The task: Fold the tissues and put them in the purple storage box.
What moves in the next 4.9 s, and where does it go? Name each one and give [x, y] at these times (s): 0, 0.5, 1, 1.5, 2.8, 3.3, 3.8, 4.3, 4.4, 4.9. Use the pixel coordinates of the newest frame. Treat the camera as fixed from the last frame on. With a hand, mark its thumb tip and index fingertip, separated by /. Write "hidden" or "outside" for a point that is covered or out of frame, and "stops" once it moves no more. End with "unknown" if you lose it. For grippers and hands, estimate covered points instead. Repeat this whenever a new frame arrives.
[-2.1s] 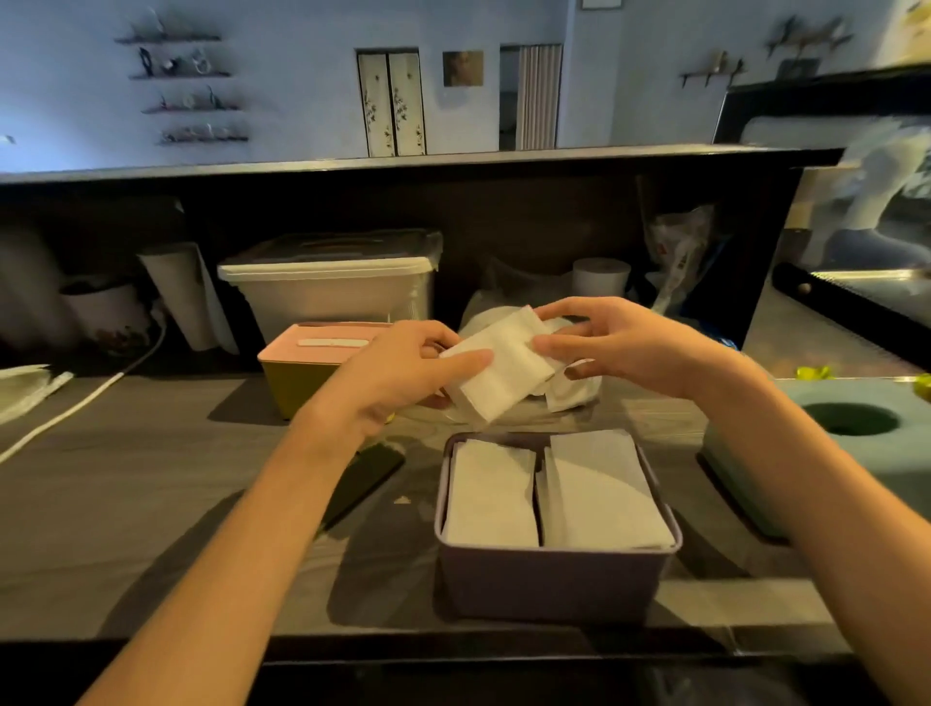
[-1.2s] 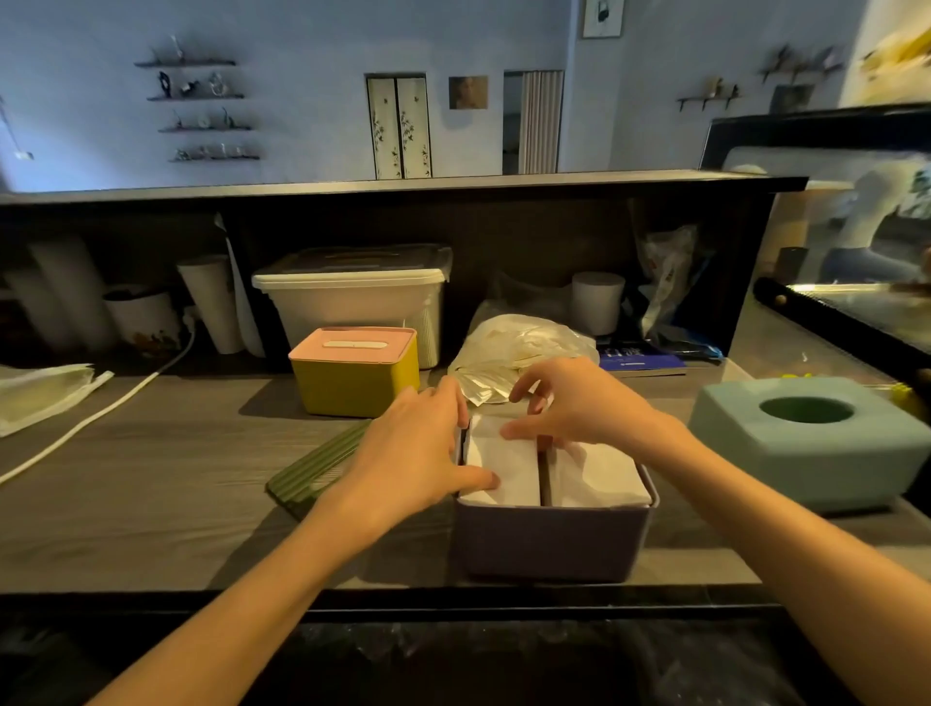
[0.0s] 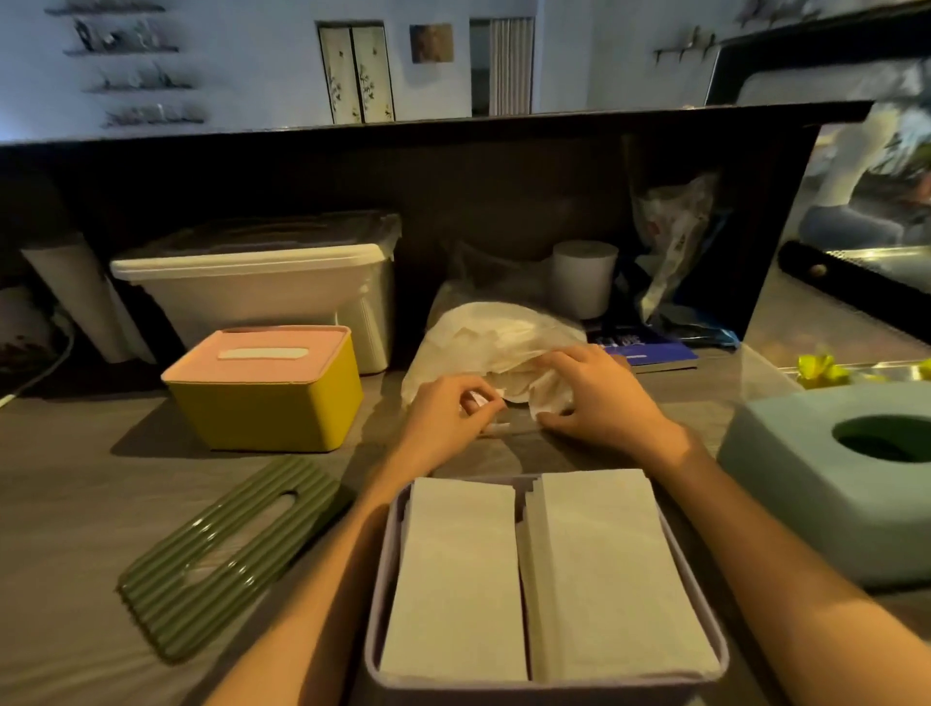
white folded tissues: [527, 390] [524, 386] [524, 375] [487, 402] [500, 403] [492, 408] [489, 415] [471, 412] [470, 462] [465, 558]
left hand: [503, 402]/[505, 402] [510, 424]/[516, 434] [491, 406]/[494, 410] [464, 352]/[499, 364] [491, 400]/[480, 374] [491, 395]/[483, 383] [480, 416]/[479, 387] [455, 413]/[439, 375] [464, 468]/[441, 419] [459, 592]/[411, 508]
right hand: [536, 411]/[534, 358] [557, 401]/[548, 363] [547, 350]/[547, 332] [507, 382]/[488, 366] [529, 388]/[534, 368] [505, 420]/[502, 357] [520, 417]/[512, 391] [506, 359]/[497, 352] [495, 391]/[487, 382] [457, 489]/[471, 455]

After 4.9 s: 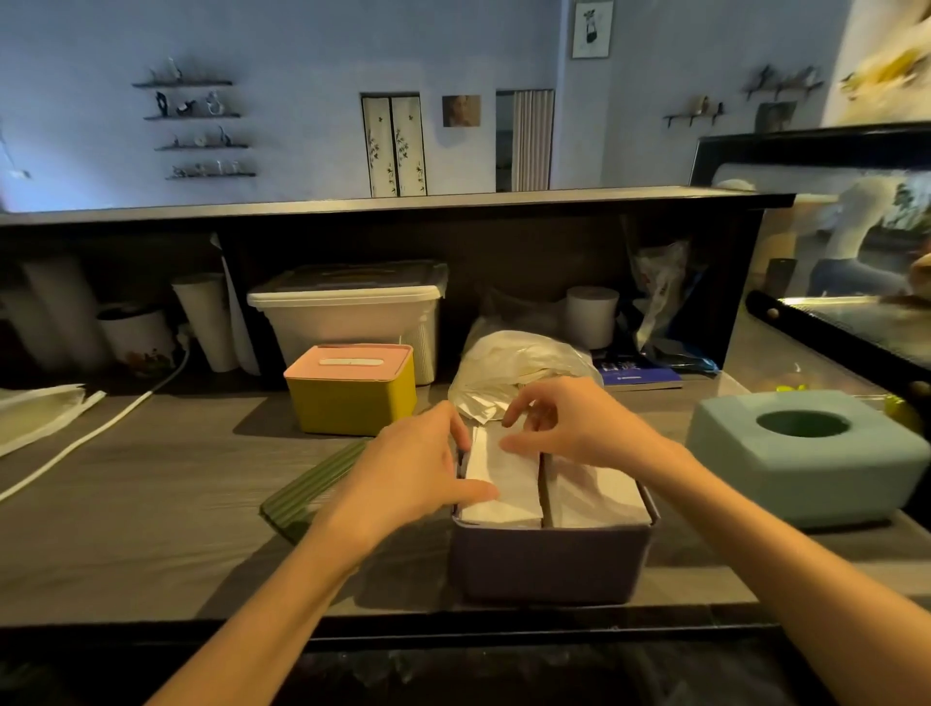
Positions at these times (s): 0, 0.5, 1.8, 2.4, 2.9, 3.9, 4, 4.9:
white folded tissues: hidden [497, 399] [512, 384] [458, 379] [447, 382] [462, 383] [465, 384] [490, 377]
left hand: [502, 490]/[473, 444] [468, 393]/[471, 394] [507, 374]/[494, 369] [465, 383]/[475, 380] [452, 363]/[460, 364] [470, 366]/[473, 379] [471, 362]/[477, 378] [509, 384]/[484, 369]
right hand: [498, 441]/[506, 423] [539, 404]/[536, 387] [522, 358]/[517, 355] [508, 404]/[508, 391] [492, 408]/[484, 397] [539, 336]/[528, 332] [540, 333]/[524, 328] [520, 374]/[533, 364]

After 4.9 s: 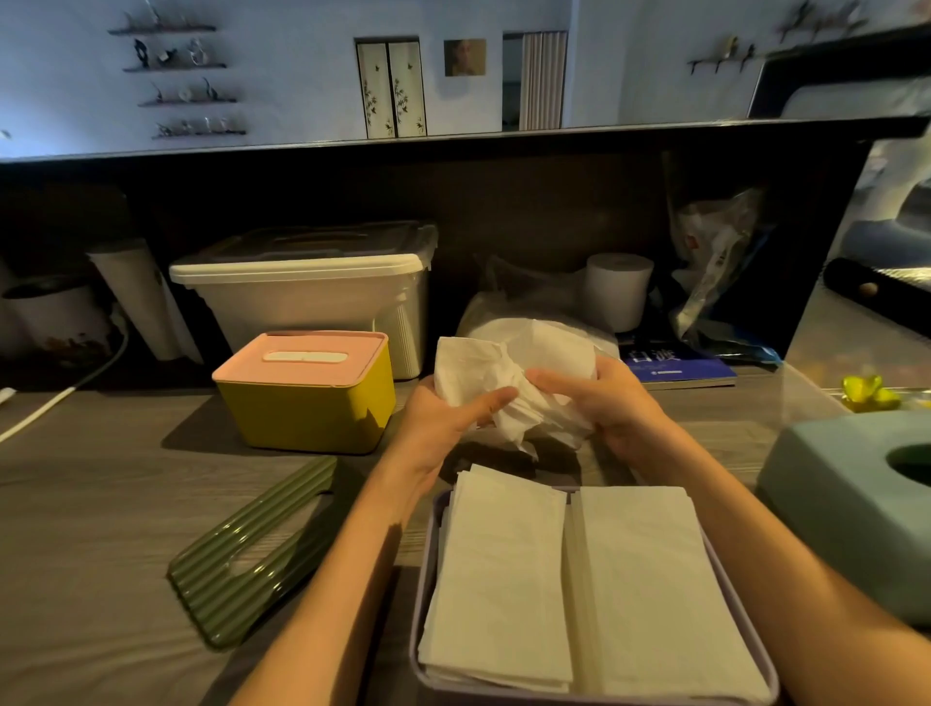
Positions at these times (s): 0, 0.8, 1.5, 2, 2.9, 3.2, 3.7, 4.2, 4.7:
white folded tissues: [487, 381] [487, 373] [489, 353] [514, 365] [521, 371] [530, 391] [529, 392] [529, 383] [537, 380]
left hand: [514, 392]/[480, 367] [507, 352]/[480, 328] [470, 312]/[424, 296] [503, 337]/[456, 301] [495, 374]/[458, 360] [483, 363]/[496, 381] [530, 368]/[514, 376] [474, 353]/[477, 363] [473, 353]/[514, 370]
right hand: [529, 375]/[546, 358] [522, 373]/[510, 373] [539, 334]/[554, 340] [517, 365]/[540, 336] [550, 336]/[550, 327] [534, 358]/[542, 344] [536, 348]/[550, 340] [546, 360]/[548, 341] [545, 348]/[553, 337]

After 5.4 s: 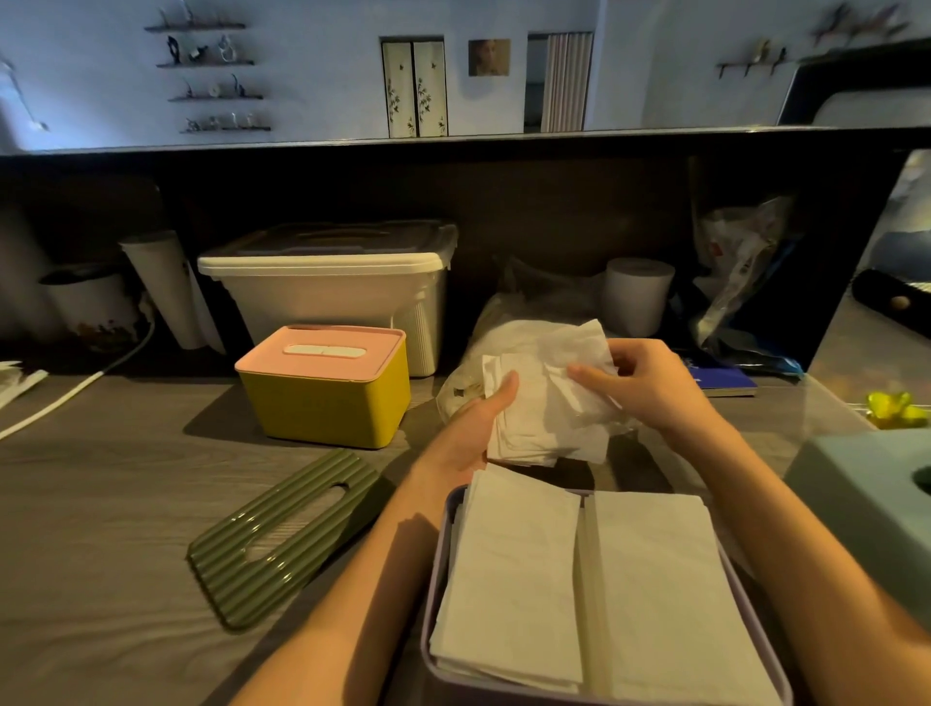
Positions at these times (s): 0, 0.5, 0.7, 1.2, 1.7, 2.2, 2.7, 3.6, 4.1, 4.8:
white folded tissues: [547, 396] [545, 387] [537, 395] [530, 399] [530, 413] [535, 426] [535, 428] [535, 428] [540, 418] [592, 365]
left hand: [514, 374]/[534, 389] [512, 375]/[537, 381] [501, 367]/[535, 383] [498, 360]/[548, 394] [551, 389]/[545, 393] [534, 393]/[522, 395] [519, 376]/[520, 395] [515, 389]/[509, 392] [539, 429]/[524, 406] [580, 374]/[568, 357]
right hand: [571, 366]/[577, 348] [580, 333]/[565, 317] [541, 364]/[540, 335] [566, 340]/[557, 331] [540, 395]/[538, 360] [556, 451]/[557, 376] [545, 454]/[538, 380] [543, 460]/[538, 386] [567, 422]/[567, 377] [649, 347]/[632, 349]

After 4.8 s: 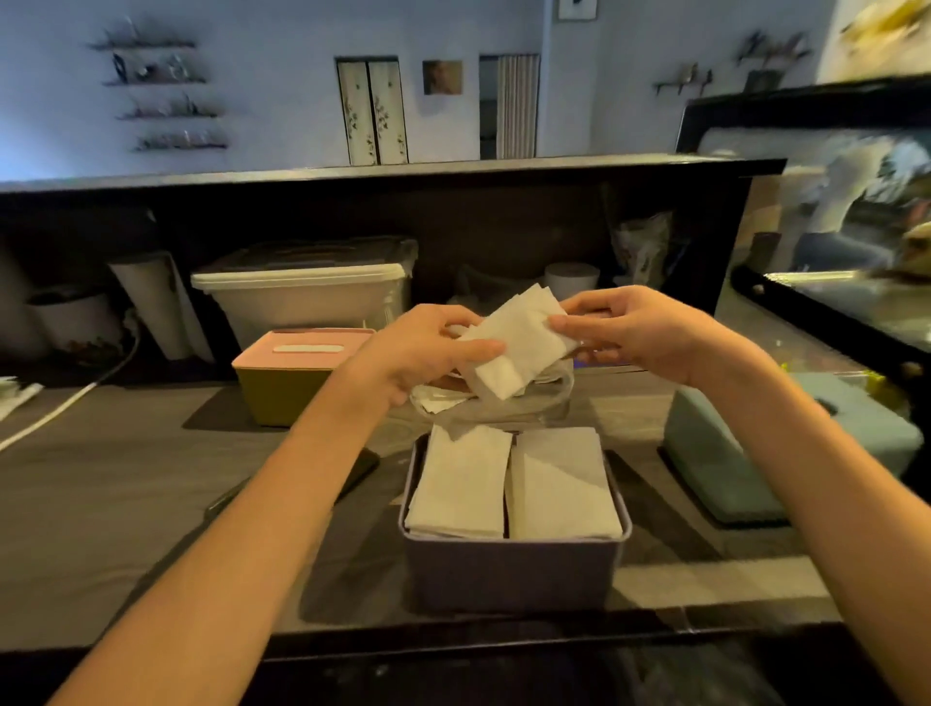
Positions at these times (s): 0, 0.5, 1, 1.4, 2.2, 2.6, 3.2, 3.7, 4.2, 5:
white folded tissues: [516, 341] [564, 462] stops
white folded tissues: hidden hidden hidden hidden hidden [480, 376] [461, 375] [471, 360] [480, 364] [498, 339]
left hand: [505, 345]/[498, 336] [577, 477]/[524, 419] [497, 489]/[509, 443] [476, 517]/[501, 447] [481, 487]/[487, 432] [421, 373]/[433, 374] [430, 361]/[428, 340] [424, 347]/[439, 347] [425, 337]/[472, 348] [441, 348]/[452, 363]
right hand: [551, 323]/[543, 327] [561, 408]/[567, 406] [560, 454]/[560, 407] [556, 512]/[533, 435] [537, 482]/[511, 418] [530, 375]/[520, 363] [463, 377]/[444, 350] [486, 339]/[479, 325] [504, 330]/[502, 325] [542, 303]/[535, 311]

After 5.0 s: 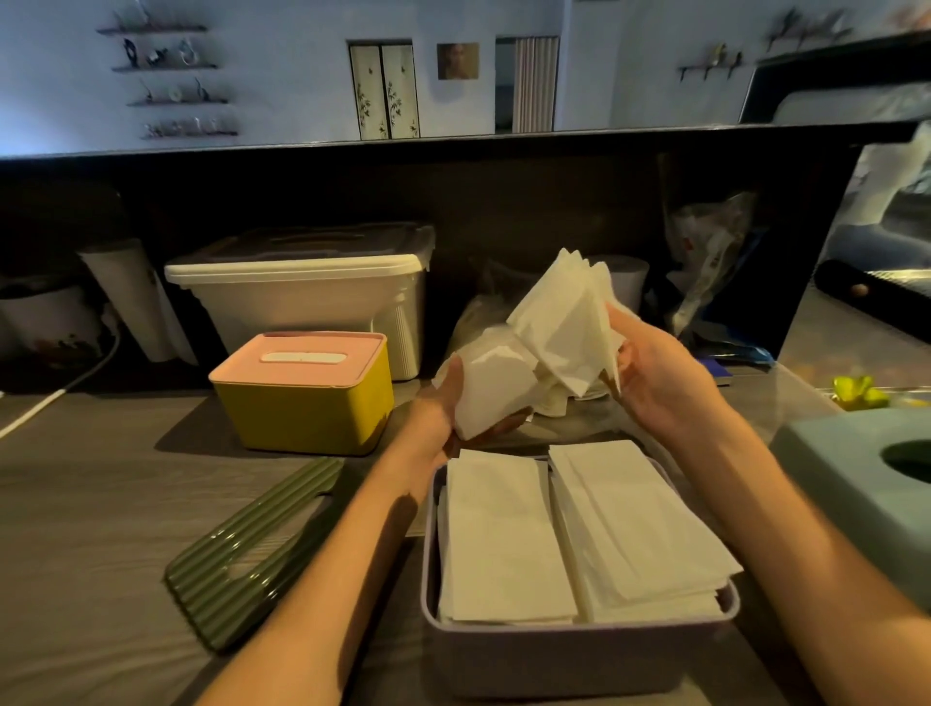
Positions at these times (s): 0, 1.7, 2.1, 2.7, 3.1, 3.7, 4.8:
white folded tissues: [538, 349] [517, 408] [509, 402] [513, 417] [512, 419] [516, 417] [514, 511]
right hand: [596, 305]/[583, 315] [524, 378]/[531, 383] [532, 401]/[529, 366] [514, 449]/[508, 384] [514, 432]/[519, 373] [540, 428]/[533, 383] [496, 426]/[503, 416]

